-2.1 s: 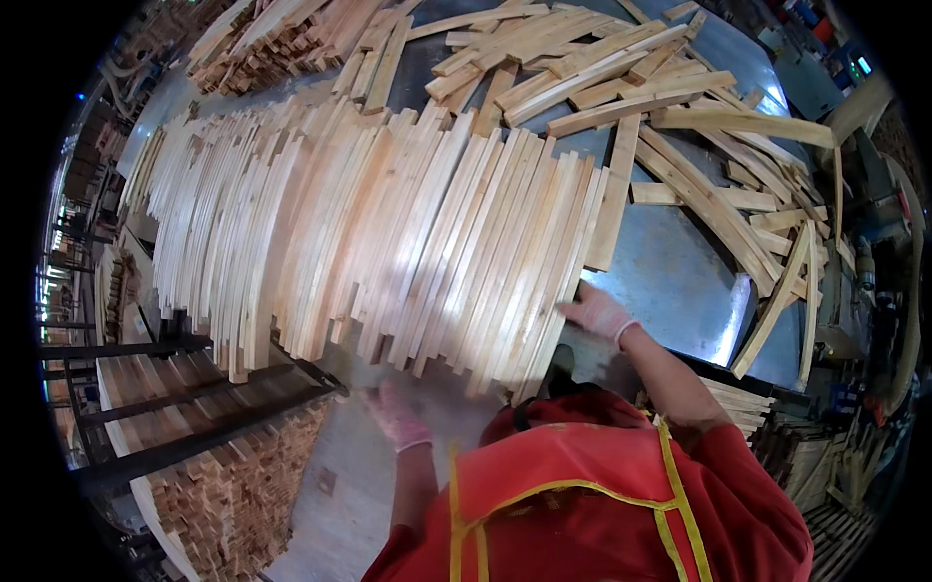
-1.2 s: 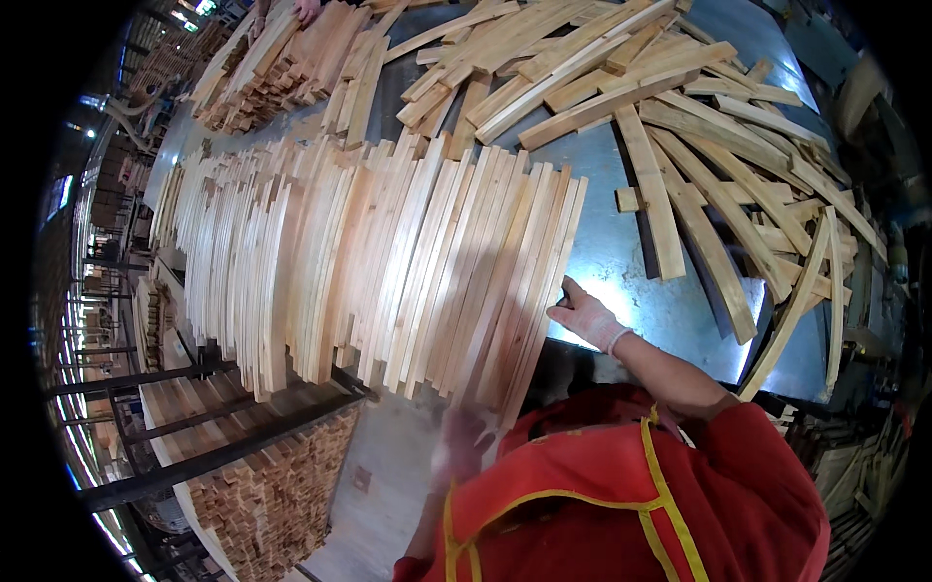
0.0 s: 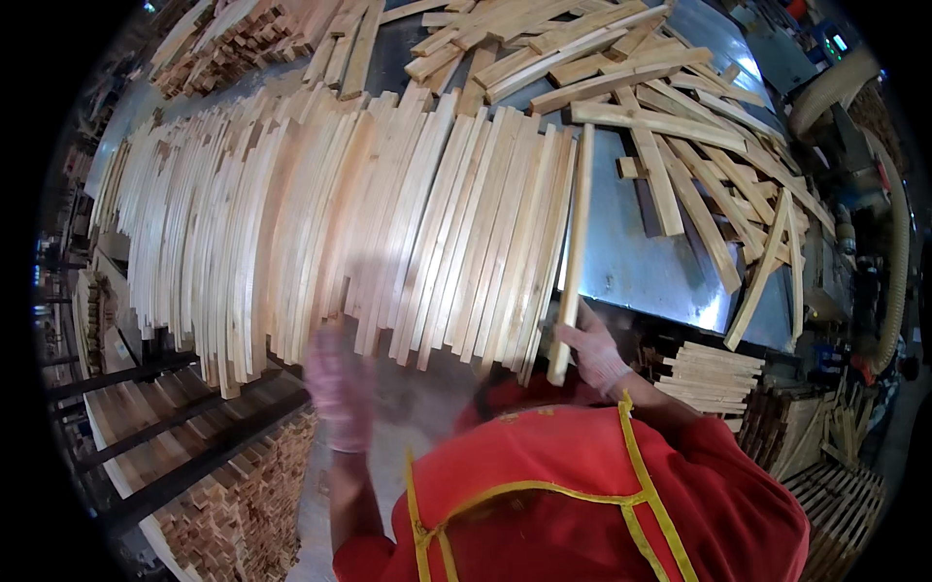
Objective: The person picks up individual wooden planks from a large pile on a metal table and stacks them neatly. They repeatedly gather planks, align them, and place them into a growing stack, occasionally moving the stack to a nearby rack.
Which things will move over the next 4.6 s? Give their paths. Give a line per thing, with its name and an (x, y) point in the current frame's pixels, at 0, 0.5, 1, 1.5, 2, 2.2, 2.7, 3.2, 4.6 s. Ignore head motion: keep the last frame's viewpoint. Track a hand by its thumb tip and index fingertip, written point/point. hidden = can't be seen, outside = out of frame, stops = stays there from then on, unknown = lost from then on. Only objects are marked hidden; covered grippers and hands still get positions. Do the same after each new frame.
bundle of pale wooden planks: (481, 240) (481, 240) (467, 234) (533, 239) (540, 233) (533, 256) (339, 447) outside (150, 506)
narrow pale wooden plank: (575, 255) (342, 234) hidden hidden hidden hidden hidden hidden hidden
left hand: (372, 355)/(335, 322) (356, 274)/(335, 248) (317, 349)/(286, 351) (461, 357)/(456, 346) (524, 313)/(467, 286) (532, 355)/(465, 318) (441, 581)/outside outside (183, 578)/(171, 571)
right hand: (553, 334)/(560, 298) (568, 307)/(579, 260) (526, 295)/(554, 259) (593, 226)/(593, 209) (610, 246)/(599, 229) (614, 270)/(604, 257) (453, 474)/(417, 439) (290, 577)/(263, 552) (245, 570)/(224, 543)

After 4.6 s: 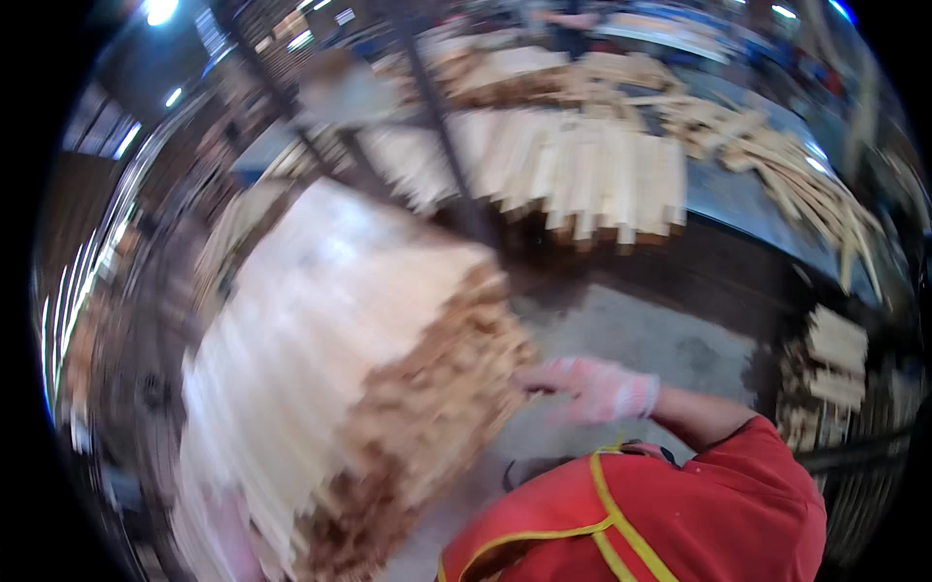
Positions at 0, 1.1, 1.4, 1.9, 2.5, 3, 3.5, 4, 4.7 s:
flat tan wooden plank: hidden hidden hidden (754, 162) (681, 161) (670, 175) (672, 179) hidden hidden
broad tan wooden plank: hidden hidden hidden (743, 153) (743, 153) (740, 156) (743, 174) (686, 174) hidden
slim curved wooden plank: hidden hidden hidden hidden (774, 181) (774, 181) (774, 181) (772, 200) (762, 165)
left hand: (243, 508)/(223, 486) (682, 234)/(680, 218) (705, 203)/(703, 187) (654, 215)/(646, 186) (704, 180)/(688, 178) (677, 205)/(664, 180) (716, 204)/(702, 199) (680, 214)/(664, 189) (675, 220)/(663, 190)
right hand: (548, 421)/(521, 380) (754, 306)/(755, 299) (776, 224)/(775, 223) (760, 158)/(762, 145) (720, 208)/(714, 205) (733, 160)/(732, 175) (735, 206)/(727, 208) (771, 229)/(776, 224) (758, 192)/(765, 182)

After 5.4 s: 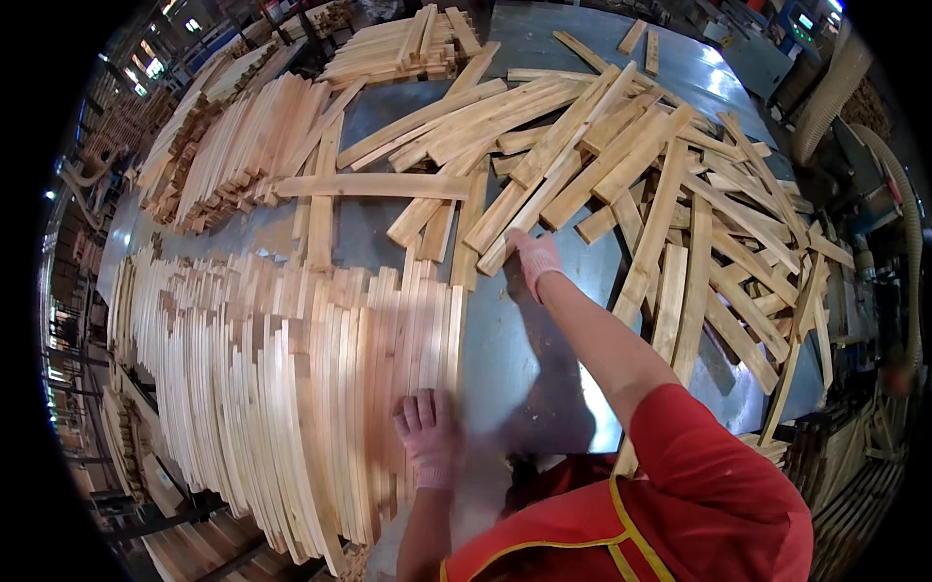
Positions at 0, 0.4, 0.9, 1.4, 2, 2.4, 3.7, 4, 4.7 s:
long light wooden plank: (542, 196) (555, 232) (626, 336) (616, 280) (584, 307) (625, 188) hidden hidden hidden
thin light wooden plank: hidden hidden hidden hidden hidden hidden (522, 380) (455, 380) (462, 384)
brownish wooden plank: hidden hidden hidden hidden hidden hidden (662, 278) (662, 278) (691, 335)
left hand: (459, 425)/(438, 391) (456, 424)/(437, 390) (456, 415)/(439, 382) (451, 419)/(437, 386) (456, 418)/(441, 384) (454, 419)/(437, 387) (481, 425)/(447, 390) (466, 428)/(443, 388) (582, 361)/(561, 317)
right hand: (507, 242)/(523, 241) (545, 268)/(532, 252) (625, 400)/(599, 387) (608, 374)/(592, 347) (572, 406)/(563, 383) (630, 289)/(625, 275) (502, 364)/(513, 365) (549, 333)/(560, 308) (675, 384)/(701, 352)

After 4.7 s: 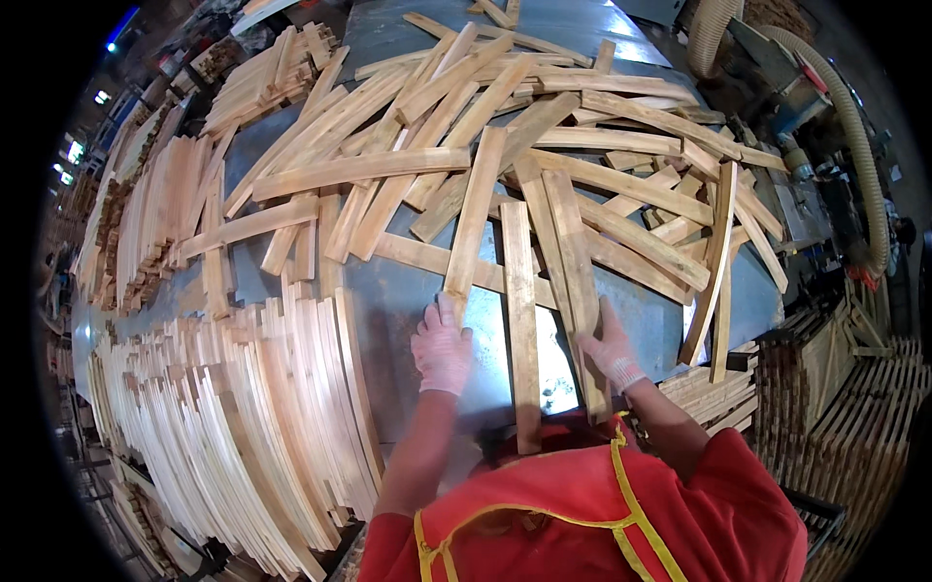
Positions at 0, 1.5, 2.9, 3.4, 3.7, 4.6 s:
flat pale wooden plank: (459, 268) (482, 302) hidden hidden hidden hidden
curved yellowish wooden plank: hidden hidden (573, 331) (427, 382) (436, 402) (501, 315)
left hand: (472, 336)/(438, 299) (417, 424)/(370, 398) (408, 506)/(421, 498) (380, 522)/(397, 517) (377, 526)/(394, 523) (373, 435)/(349, 420)
right hand: (577, 339)/(604, 298) (461, 305)/(455, 277) (561, 357)/(581, 319) (425, 406)/(442, 366) (428, 424)/(441, 404) (502, 375)/(504, 343)

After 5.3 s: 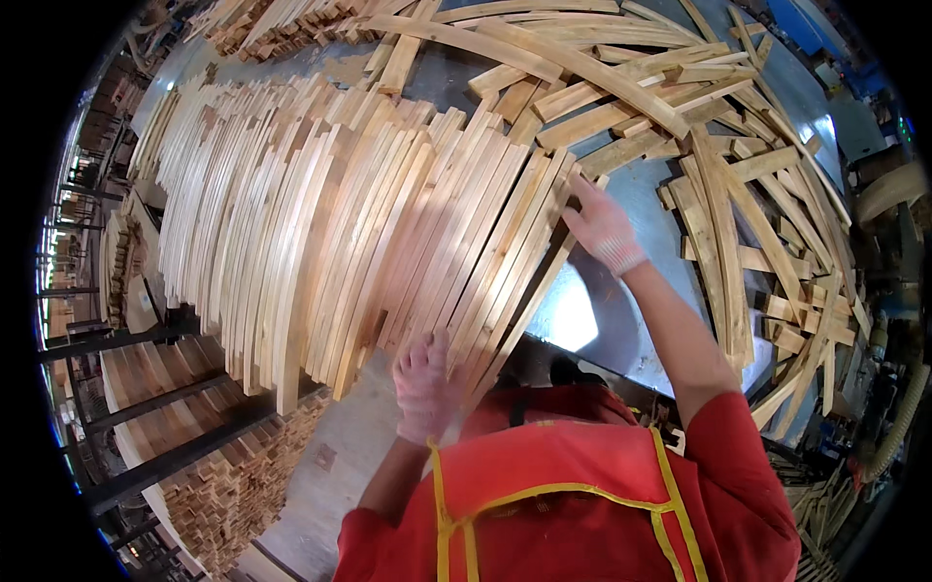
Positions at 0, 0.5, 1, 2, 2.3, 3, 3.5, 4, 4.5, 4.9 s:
orange-tinted wooden plank: (502, 255) (498, 231) (409, 231) hidden hidden hidden hidden hidden hidden hidden
knotted tan wooden plank: hidden hidden (709, 277) (620, 244) (572, 262) (559, 265) hidden hidden hidden hidden
wide yellowish wooden plank: hidden hidden hidden (681, 140) (681, 140) (703, 96) (663, 258) (578, 242) hidden hidden
slender yellowish wooden plank: hidden hidden hidden (760, 411) (760, 411) (760, 411) (760, 411) (760, 411) (751, 393) (593, 285)
left hand: (458, 362)/(443, 324) (494, 266)/(476, 245) (415, 262)/(394, 217) (538, 323)/(530, 275) (548, 318)/(537, 274) (531, 318)/(533, 276) (536, 312)/(544, 262) (554, 305)/(548, 251) (538, 308)/(537, 260) (560, 312)/(561, 276)
right hand: (563, 212)/(572, 184) (579, 206)/(596, 185) (665, 280)/(684, 261) (615, 313)/(643, 280) (550, 304)/(568, 283) (645, 111)/(659, 105) (654, 303)/(656, 274) (635, 339)/(645, 321) (742, 384)/(761, 382) (564, 339)/(581, 307)

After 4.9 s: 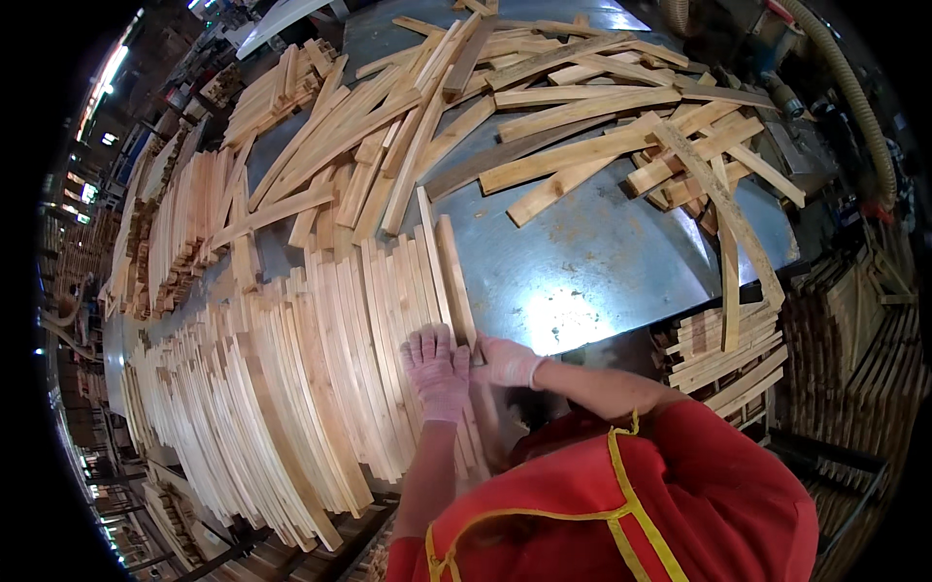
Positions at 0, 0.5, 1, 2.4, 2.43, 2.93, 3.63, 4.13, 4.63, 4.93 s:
bowed wooden plank: (725, 204) (743, 197) (751, 184) hidden hidden hidden hidden hidden hidden hidden
narrow yellowish wooden plank: (728, 262) (728, 262) (728, 262) (644, 259) (630, 261) (486, 322) (453, 337) hidden hidden hidden
brown wooden plank: hidden hidden hidden hidden hidden hidden (533, 202) (466, 298) (461, 296) (473, 295)
knotty yellowish wooden plank: hidden hidden hidden hidden hidden hidden hidden (599, 144) (546, 163) (532, 165)
left hand: (462, 350)/(439, 325) (457, 363)/(438, 329) (449, 368)/(438, 335) (453, 365)/(439, 331) (454, 363)/(440, 330) (496, 379)/(454, 353) (440, 403)/(399, 383) (492, 373)/(454, 342) (490, 370)/(462, 336) (503, 370)/(493, 337)
right hand: (479, 367)/(480, 332) (702, 197)/(723, 171) (742, 249)/(767, 244) (641, 263)/(632, 253) (624, 274)/(614, 259) (473, 338)/(471, 317) (473, 237)/(488, 224) (505, 357)/(492, 339) (591, 188)/(575, 162) (551, 330)/(546, 312)

